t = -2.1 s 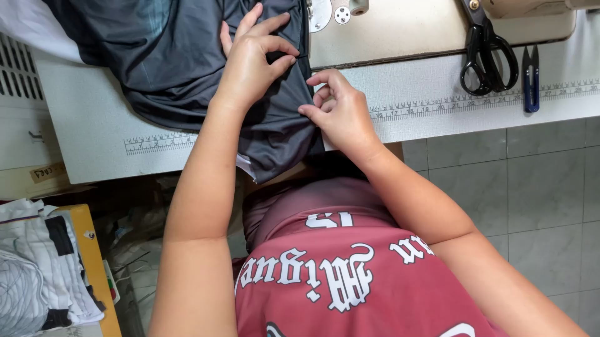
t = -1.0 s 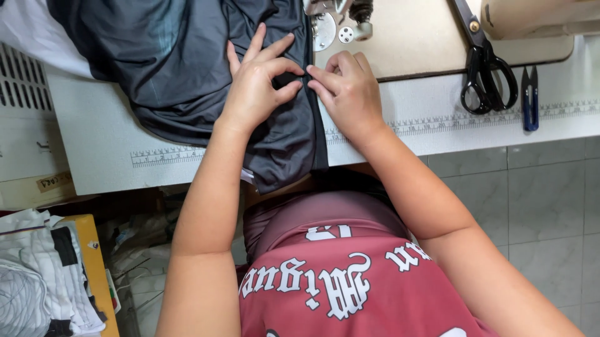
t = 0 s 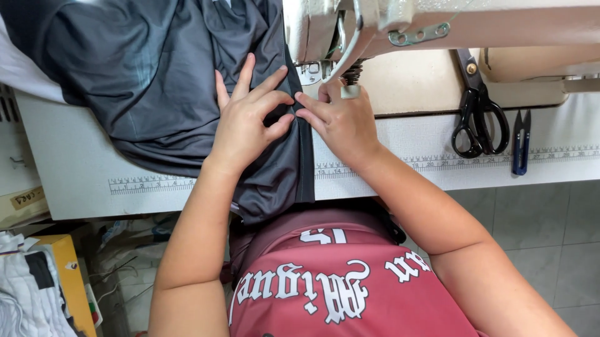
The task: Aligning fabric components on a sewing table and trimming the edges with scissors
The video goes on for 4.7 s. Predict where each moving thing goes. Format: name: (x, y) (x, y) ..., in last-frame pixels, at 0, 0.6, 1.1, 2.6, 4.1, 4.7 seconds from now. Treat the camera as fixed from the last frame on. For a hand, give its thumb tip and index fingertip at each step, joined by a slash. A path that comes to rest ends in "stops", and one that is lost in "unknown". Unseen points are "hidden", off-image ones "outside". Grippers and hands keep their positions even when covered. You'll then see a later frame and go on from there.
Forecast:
left hand: (290, 117)/(286, 108) (295, 101)/(291, 87) (295, 95)/(290, 80) (307, 134)/(298, 133) (313, 107)/(295, 68) (309, 108)/(305, 107)
right hand: (299, 112)/(298, 95) (307, 95)/(307, 76) (309, 91)/(309, 73) (308, 89)/(311, 70) (310, 84)/(327, 70) (313, 82)/(331, 66)

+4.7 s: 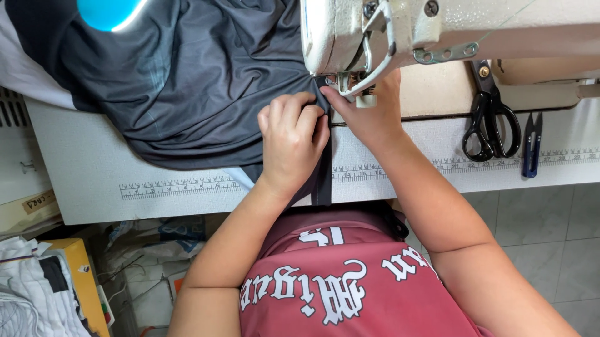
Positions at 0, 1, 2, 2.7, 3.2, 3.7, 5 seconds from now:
left hand: (321, 115)/(318, 115) (306, 87)/(302, 75) (303, 80)/(305, 74) (301, 71)/(302, 43) (304, 94)/(296, 88) (299, 90)/(305, 81) (316, 127)/(308, 118)
right hand: (324, 87)/(343, 71) (323, 83)/(333, 77) (316, 90)/(325, 88) (325, 93)/(327, 93) (315, 100)/(328, 97) (322, 101)/(320, 105) (334, 86)/(326, 76)

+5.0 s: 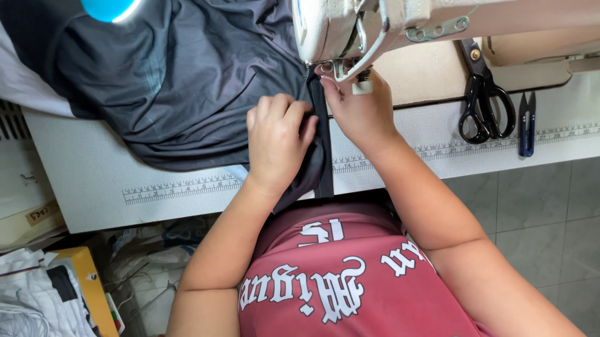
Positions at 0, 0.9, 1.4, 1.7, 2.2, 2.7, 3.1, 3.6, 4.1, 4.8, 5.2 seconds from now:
dark gray and white jersey: (197, 95) (183, 108) (187, 108) (187, 108) (188, 107) (185, 116) (186, 116) (189, 118) (188, 102) (193, 107) (192, 100)
black fabric strip: (323, 139) (309, 142) (336, 121) (363, 121) (370, 126) stops
left hand: (314, 120)/(306, 111) (310, 171)/(313, 166) (338, 164)/(342, 140) (344, 177)/(347, 152) (301, 190)/(285, 189) (271, 209)/(268, 208) (277, 217)/(284, 221) (307, 213)/(311, 213) (258, 83)/(255, 50) (285, 121)/(288, 88) (291, 87)/(292, 53)
right hand: (329, 78)/(321, 69) (293, 99)/(281, 100) (333, 98)/(339, 93) (373, 37)/(373, 38) (308, 119)/(300, 120) (290, 111)/(289, 109) (297, 99)/(297, 106) (310, 170)/(318, 152) (313, 172)/(312, 156) (309, 165)/(306, 137) (312, 161)/(313, 131)

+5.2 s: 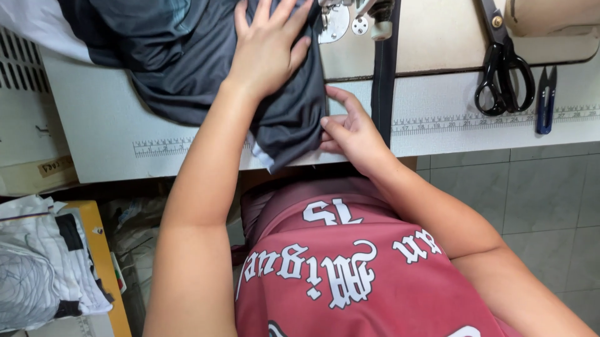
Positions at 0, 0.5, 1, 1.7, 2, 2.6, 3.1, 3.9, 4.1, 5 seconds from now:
dark gray and white jersey: (206, 51) (211, 57) (202, 57) (200, 54) (202, 61) (210, 54) (212, 41) (206, 47) (204, 43) (203, 63)
left hand: (307, 41)/(309, 3) (273, 141)/(273, 137) (230, 109)/(239, 108) (132, 131)/(147, 134) (219, 153)/(198, 123) (297, 50)/(307, 35) (306, 59)/(308, 51) (309, 55)/(306, 51) (317, 52)/(317, 46) outside
right hand: (323, 119)/(325, 91) (329, 125)/(328, 95) (315, 104)/(300, 87) (331, 116)/(324, 86) (329, 145)/(324, 122) (343, 148)/(351, 139) (336, 140)/(351, 130) (328, 33)/(325, 53) (327, 26)/(327, 41) (314, 39)/(313, 54)

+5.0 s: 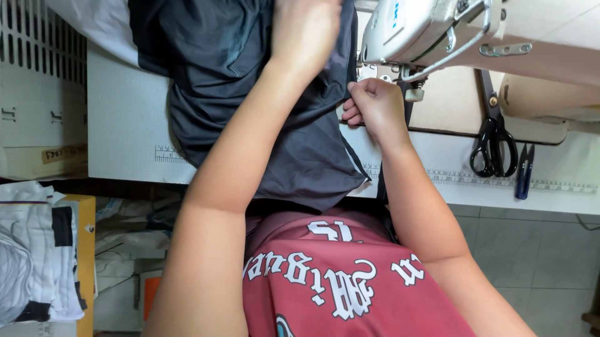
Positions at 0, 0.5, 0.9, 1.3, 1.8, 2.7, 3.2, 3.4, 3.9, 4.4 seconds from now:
dark gray and white jersey: (244, 84) (237, 81) (257, 84) (243, 75) (244, 79) (268, 86) (270, 82) stops
left hand: (332, 20)/(332, 11) (298, 15)/(305, 14) outside outside (337, 48)/(349, 18) (339, 115)/(336, 115) (349, 98)/(356, 104) (348, 98)/(356, 103) (324, 99)/(346, 72) (331, 91)/(341, 83)
right hand: (351, 83)/(348, 96) (350, 86)/(346, 96) (350, 87)/(346, 96) (350, 81)/(344, 97) (352, 79)/(349, 92) (363, 176)/(371, 177) (373, 181)/(375, 166) (372, 179)/(371, 177) (370, 179)/(369, 170) (372, 183)/(370, 172)

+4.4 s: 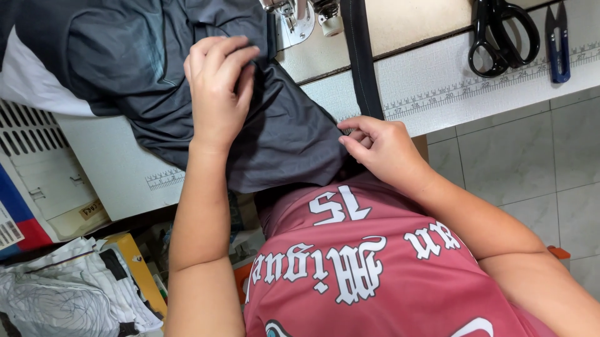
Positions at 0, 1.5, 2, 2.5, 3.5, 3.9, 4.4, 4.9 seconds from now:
dark gray and white jersey: (183, 82) (168, 83) (168, 82) (165, 78) (166, 80) (167, 83) (170, 85) (180, 78)
left hand: (250, 65)/(255, 51) (257, 79)/(252, 84) (265, 75)/(259, 78) (211, 73)/(202, 79) (122, 101)/(105, 74) (304, 109)/(288, 111) (314, 110)/(307, 115) (278, 76)/(283, 55)
right hand: (345, 142)/(340, 130) (282, 50)/(270, 45) (271, 56)/(284, 45) (280, 53)/(284, 45) (279, 53)/(281, 43) (275, 51)/(278, 42) (320, 115)/(321, 95) (333, 125)/(323, 113)

